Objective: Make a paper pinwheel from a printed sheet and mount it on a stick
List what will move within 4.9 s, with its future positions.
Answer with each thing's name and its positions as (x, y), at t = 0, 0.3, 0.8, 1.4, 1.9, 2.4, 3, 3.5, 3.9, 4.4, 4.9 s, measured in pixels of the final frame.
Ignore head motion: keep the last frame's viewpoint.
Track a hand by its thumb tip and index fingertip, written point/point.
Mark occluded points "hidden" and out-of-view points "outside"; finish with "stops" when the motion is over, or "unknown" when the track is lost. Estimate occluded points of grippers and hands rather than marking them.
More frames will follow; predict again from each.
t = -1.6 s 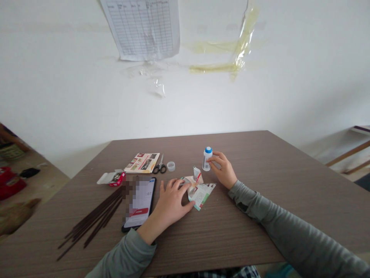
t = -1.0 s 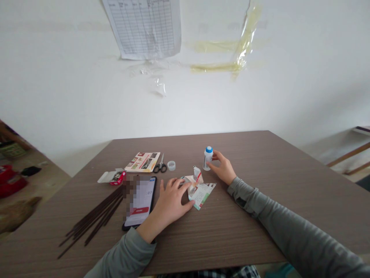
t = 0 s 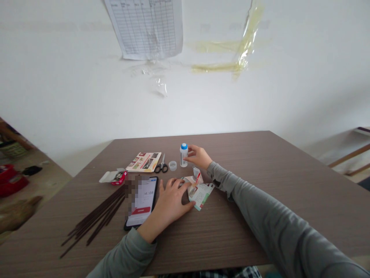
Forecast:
right hand: (181, 160)/(183, 152) (178, 161)/(178, 151) (182, 160)/(181, 147) (204, 175)/(202, 174) (205, 185)/(203, 186) (200, 206)/(202, 197) (200, 202)/(202, 195) (201, 198)/(200, 194) (202, 196)/(199, 193) (208, 192)/(198, 196) (204, 192)/(199, 195)

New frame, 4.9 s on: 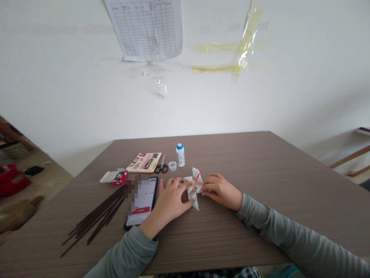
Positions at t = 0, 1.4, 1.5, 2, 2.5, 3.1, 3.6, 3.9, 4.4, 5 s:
right hand: (202, 192)/(197, 195) (200, 186)/(197, 189) (200, 185)/(197, 188) (200, 184)/(197, 188) (200, 185)/(197, 189) (200, 185)/(197, 189) (198, 193)/(196, 189) stops

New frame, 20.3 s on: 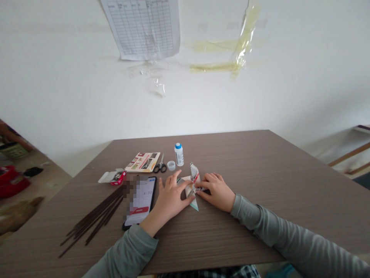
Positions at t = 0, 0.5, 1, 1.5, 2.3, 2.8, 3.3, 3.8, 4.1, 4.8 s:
left hand: (190, 197)/(192, 184) (189, 196)/(193, 189) (189, 197)/(193, 185) (189, 194)/(193, 189) (190, 197)/(193, 188) (189, 197)/(194, 187) (190, 196)/(193, 188) (189, 195)/(189, 183) (183, 188)/(184, 180) (156, 182)/(158, 177)
right hand: (196, 191)/(193, 189) (196, 191)/(193, 188) (199, 191)/(192, 185) (200, 190)/(193, 186) (200, 188)/(194, 186) (200, 188)/(194, 186) (200, 189)/(194, 186) (200, 189)/(195, 186) (200, 187)/(195, 184) (211, 180)/(204, 177)

